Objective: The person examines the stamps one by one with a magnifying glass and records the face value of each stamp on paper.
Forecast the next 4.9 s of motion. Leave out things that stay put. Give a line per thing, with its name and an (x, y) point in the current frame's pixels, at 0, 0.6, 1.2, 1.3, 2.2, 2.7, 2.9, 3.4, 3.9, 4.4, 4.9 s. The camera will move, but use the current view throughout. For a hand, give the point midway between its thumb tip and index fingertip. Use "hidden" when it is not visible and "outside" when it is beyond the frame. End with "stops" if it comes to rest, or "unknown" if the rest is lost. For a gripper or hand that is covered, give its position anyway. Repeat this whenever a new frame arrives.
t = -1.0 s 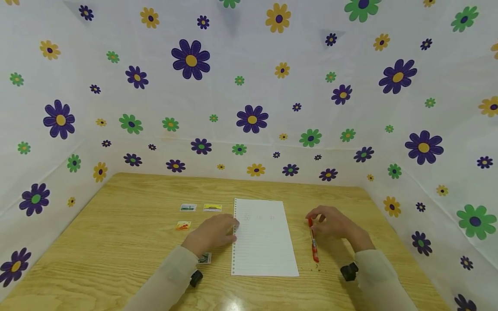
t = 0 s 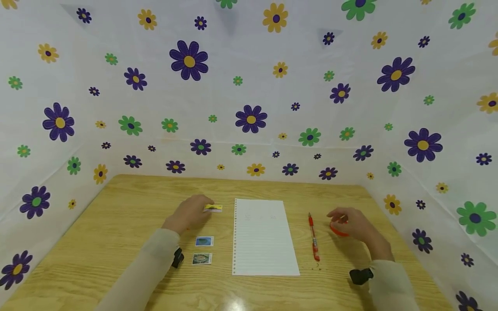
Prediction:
red magnifying glass: (342, 232) (342, 232) (349, 230) (348, 229) (348, 230) (334, 218) (319, 213) (286, 207) (259, 205) (246, 204) (234, 206)
right hand: (328, 220) (330, 220) (344, 221) (346, 221) (349, 229) (333, 220) (319, 215) (288, 207) (263, 206) (249, 205) (239, 207)

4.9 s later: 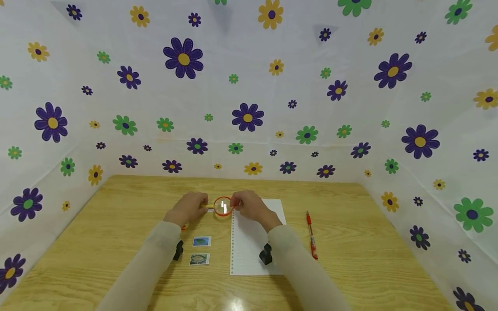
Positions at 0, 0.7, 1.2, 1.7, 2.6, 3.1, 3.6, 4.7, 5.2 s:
red magnifying glass: (231, 206) (227, 205) (227, 205) (228, 206) (233, 204) (267, 202) (309, 208) (338, 224) (340, 224)
right hand: (236, 206) (233, 205) (233, 206) (234, 207) (238, 205) (274, 205) (312, 211) (340, 224) (342, 225)

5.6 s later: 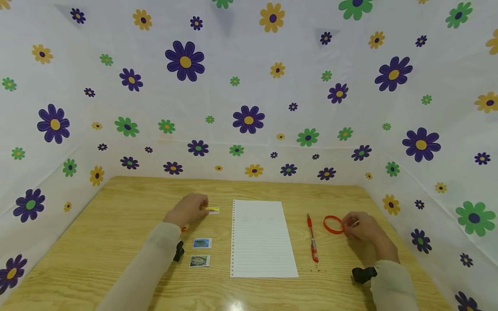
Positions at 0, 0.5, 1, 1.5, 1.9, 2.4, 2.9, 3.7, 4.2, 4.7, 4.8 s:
red pen: (313, 238) (313, 238) (313, 238) (312, 240) (311, 239) (310, 240) (306, 234) (301, 207) (306, 200) (300, 202) (299, 202)
left hand: (211, 209) (217, 206) (235, 224) (240, 233) (237, 238) stops
right hand: (342, 225) (324, 219) (310, 223) (310, 221) (309, 225) (309, 225) (308, 221) (302, 211) (299, 210) (290, 209) (288, 208)

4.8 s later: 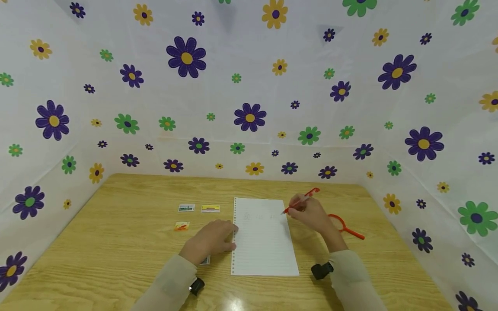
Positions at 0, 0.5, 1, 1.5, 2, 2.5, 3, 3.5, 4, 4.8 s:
red pen: (300, 201) (285, 201) (272, 205) (266, 207) (265, 209) stops
right hand: (289, 207) (272, 207) (258, 212) (251, 214) (250, 216) stops

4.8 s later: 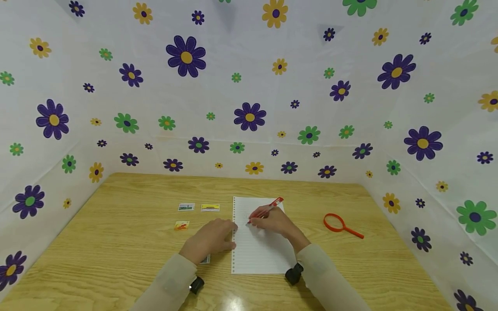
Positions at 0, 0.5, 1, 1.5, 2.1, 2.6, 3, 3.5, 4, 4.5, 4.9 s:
red pen: (265, 212) (266, 211) (267, 212) (268, 211) (268, 212) (267, 212) (267, 212) (268, 211) (281, 206) (297, 208) (303, 214)
right hand: (252, 219) (253, 219) (255, 220) (255, 218) (256, 220) (254, 219) (254, 219) (255, 218) (268, 211) (284, 211) (293, 212)

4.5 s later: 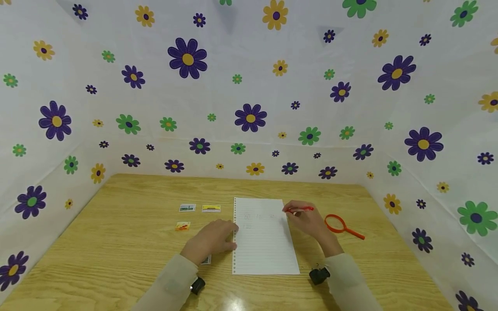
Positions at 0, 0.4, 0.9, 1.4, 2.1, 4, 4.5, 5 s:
red pen: (298, 209) (304, 214) (306, 229) (309, 235) (308, 240) stops
right hand: (285, 211) (294, 213) (302, 216) (306, 220) (307, 222) (306, 226) (307, 224) (316, 220)

